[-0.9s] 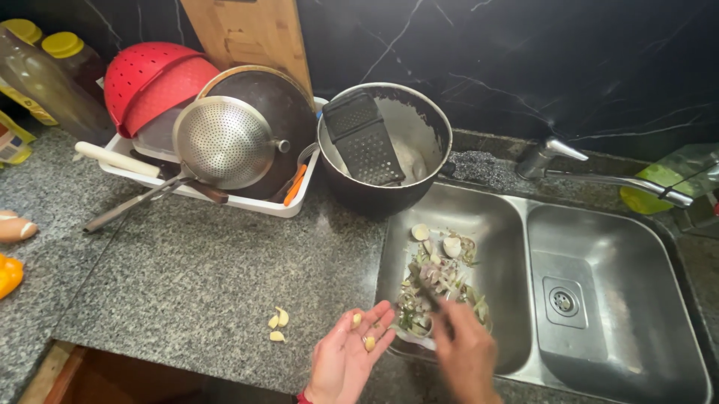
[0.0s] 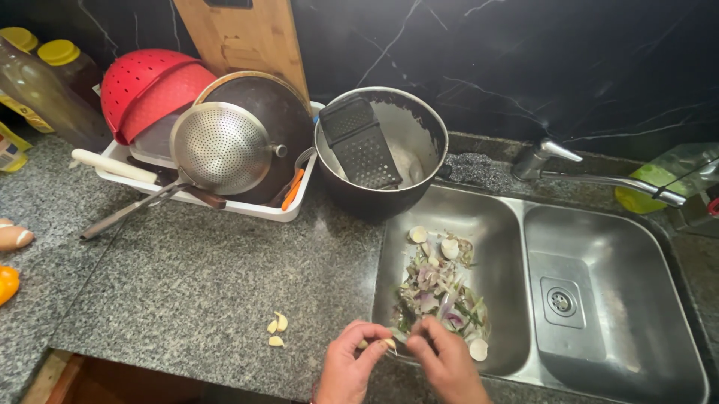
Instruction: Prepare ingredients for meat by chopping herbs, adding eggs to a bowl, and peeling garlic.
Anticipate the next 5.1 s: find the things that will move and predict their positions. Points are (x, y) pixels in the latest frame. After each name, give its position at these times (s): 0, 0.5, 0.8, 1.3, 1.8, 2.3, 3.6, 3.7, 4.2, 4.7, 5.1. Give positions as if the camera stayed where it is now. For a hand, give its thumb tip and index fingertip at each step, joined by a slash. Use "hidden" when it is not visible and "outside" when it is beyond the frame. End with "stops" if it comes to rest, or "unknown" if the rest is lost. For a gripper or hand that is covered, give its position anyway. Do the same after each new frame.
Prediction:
small kitchen knife: (407, 336) (392, 329) (392, 333) (395, 328) (383, 332) (393, 324) (405, 328) (438, 303) (392, 337) (425, 327) (430, 305)
small garlic clove: (362, 345) hidden hidden hidden hidden (362, 362) (360, 363) (358, 362) (363, 363) (355, 362) (336, 346)
left hand: (386, 346)/(388, 341) (387, 352)/(389, 345) (390, 355)/(390, 348) (396, 361)/(392, 363) (388, 358)/(386, 352) (389, 362)/(387, 355) (387, 358)/(391, 345) (388, 357)/(390, 345) (390, 361)/(389, 355) (386, 362)/(387, 350) (330, 334)/(339, 325)
right hand: (414, 344)/(414, 344) (402, 355)/(403, 357) (403, 357)/(407, 356) (408, 354)/(404, 357) (399, 349)/(406, 353) (403, 344)/(401, 366) (414, 348)/(412, 349) (434, 330)/(447, 307) (402, 357)/(410, 353) (430, 347)/(428, 368) (429, 330)/(438, 322)

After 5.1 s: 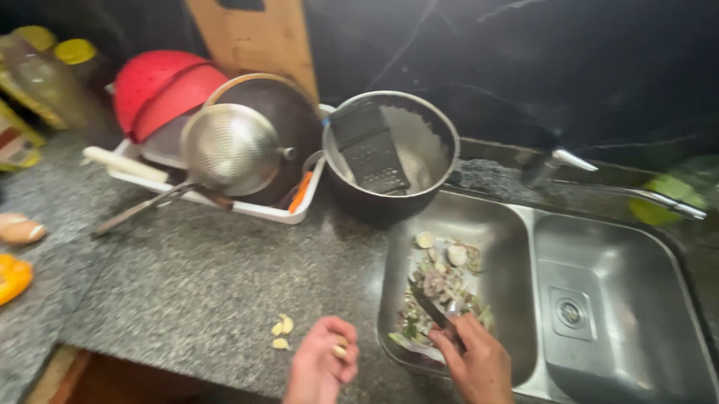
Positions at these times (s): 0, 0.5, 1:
small kitchen knife: (435, 312) (343, 322) (348, 310)
small garlic clove: (339, 351) (299, 337) (261, 324)
curved peeled garlic clove: (288, 323) (288, 323) (322, 325)
left hand: (334, 339)/(343, 330) (278, 351)/(267, 340) (315, 339)/(320, 326)
right hand: (433, 338)/(443, 330) (350, 347)/(355, 328) (353, 338)/(359, 344)

